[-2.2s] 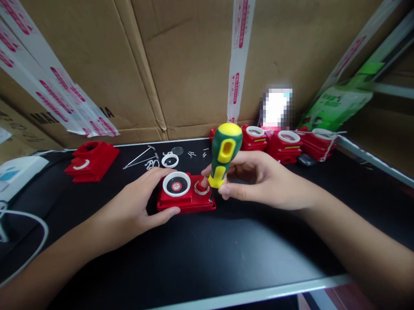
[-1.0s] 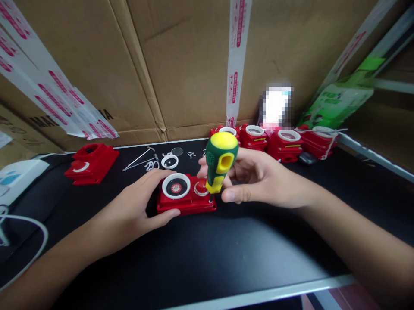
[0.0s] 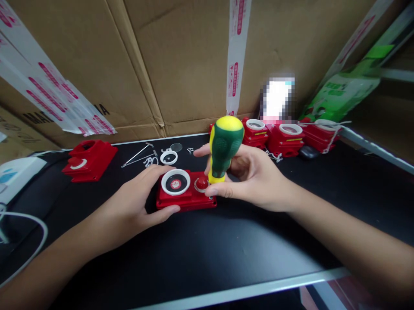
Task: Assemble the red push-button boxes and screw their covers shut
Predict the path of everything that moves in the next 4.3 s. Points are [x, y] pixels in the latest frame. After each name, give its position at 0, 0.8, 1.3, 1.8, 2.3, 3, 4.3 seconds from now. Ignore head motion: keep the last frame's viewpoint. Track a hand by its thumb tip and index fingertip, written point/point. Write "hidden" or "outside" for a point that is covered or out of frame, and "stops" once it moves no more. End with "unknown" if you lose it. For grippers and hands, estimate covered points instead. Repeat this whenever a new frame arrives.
green and yellow screwdriver: [223, 151] [223, 151] [230, 153] [232, 157] [226, 149] [236, 150] [230, 152]
right hand: [203, 202]/[198, 165] [207, 201]/[220, 180] [221, 195]/[203, 170] [210, 204]/[204, 179] [198, 201]/[213, 184] [212, 194]/[220, 176] [210, 203]/[215, 184]

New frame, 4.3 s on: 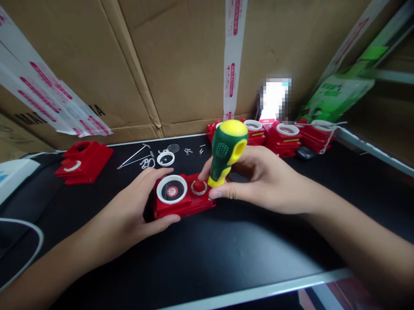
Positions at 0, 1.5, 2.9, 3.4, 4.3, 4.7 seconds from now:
green and yellow screwdriver: [226, 153] [215, 140] [194, 154] [203, 171] [217, 174] [211, 181]
red push-button box with white ring and black disc: [184, 197] [187, 221] [181, 223] [178, 216] stops
left hand: [178, 213]/[174, 172] [180, 241]/[190, 193] [180, 252]/[176, 199] [177, 238]/[185, 202] [183, 237]/[189, 203] [185, 239]/[187, 204]
right hand: [205, 206]/[211, 187] [195, 183]/[206, 168] [207, 151]/[205, 151] [216, 165]/[214, 164] [202, 188]/[203, 191] [196, 194]/[205, 199]

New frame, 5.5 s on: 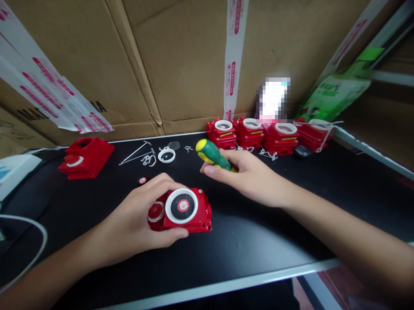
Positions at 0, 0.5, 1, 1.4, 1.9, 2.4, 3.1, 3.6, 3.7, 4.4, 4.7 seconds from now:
green and yellow screwdriver: [217, 157] [259, 126] [241, 144] [235, 145] [193, 146] [192, 145] [203, 149] [202, 149] [203, 149] [205, 159] [199, 152]
right hand: [201, 170]/[205, 175] [240, 129]/[230, 144] [218, 152]/[215, 163] [207, 167]/[207, 167] [183, 196]/[191, 177] [188, 186]/[186, 169] [200, 192]/[193, 176] [195, 202]/[198, 165] [198, 199]/[196, 163] [195, 209]/[204, 173] [194, 201]/[193, 166]

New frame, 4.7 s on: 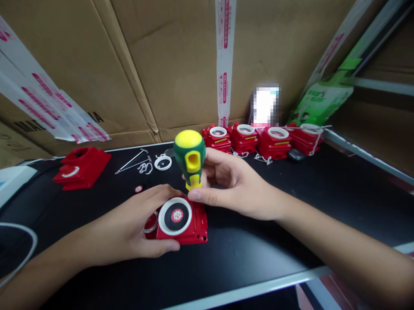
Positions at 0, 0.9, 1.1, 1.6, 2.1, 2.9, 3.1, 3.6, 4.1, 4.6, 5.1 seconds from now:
green and yellow screwdriver: [191, 161] [200, 153] [200, 151] [193, 156] [201, 154] [197, 162] [197, 164] [198, 161] [196, 157] [202, 161] [189, 165]
right hand: [187, 210]/[186, 174] [183, 206]/[196, 174] [184, 206]/[193, 170] [192, 194]/[193, 188] [187, 209]/[194, 177] [187, 220]/[190, 180] [196, 203]/[183, 191] [188, 218]/[190, 178] [192, 202]/[188, 182] [189, 213]/[199, 188] [184, 218]/[187, 179]

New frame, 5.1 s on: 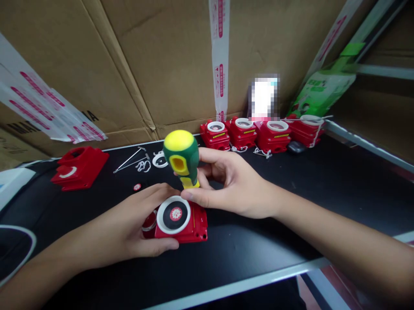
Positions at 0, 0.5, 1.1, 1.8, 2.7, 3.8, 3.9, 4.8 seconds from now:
green and yellow screwdriver: [184, 160] [201, 153] [198, 152] [198, 160] [196, 160] [192, 162] [197, 159] [192, 153]
right hand: [180, 215]/[183, 175] [179, 210]/[197, 175] [190, 197]/[183, 181] [186, 211]/[183, 181] [179, 218]/[197, 178] [183, 218]/[192, 175] [184, 212]/[186, 176] [180, 205]/[189, 170]

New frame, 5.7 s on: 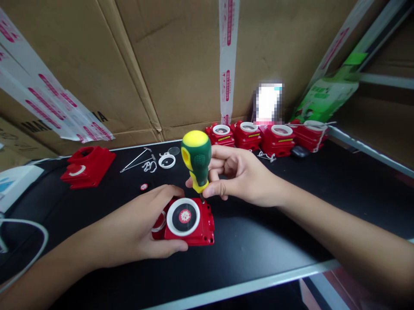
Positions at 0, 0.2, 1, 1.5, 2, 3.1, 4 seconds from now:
green and yellow screwdriver: [197, 161] [200, 158] [209, 161] [203, 161] [210, 162] [208, 161] [192, 154]
right hand: [199, 204]/[190, 167] [199, 209]/[195, 168] [205, 202]/[195, 191] [193, 216]/[207, 193] [200, 213]/[202, 187] [192, 222]/[216, 189] [207, 181]/[191, 166]

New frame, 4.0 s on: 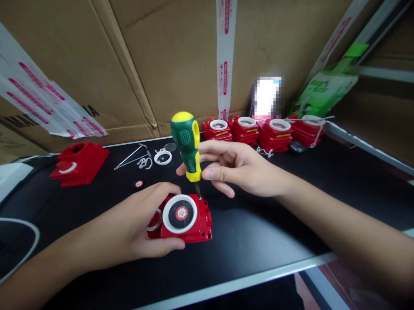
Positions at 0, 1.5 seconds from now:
green and yellow screwdriver: [188, 148] [196, 150]
right hand: [202, 176]/[186, 161] [218, 131]/[216, 147]

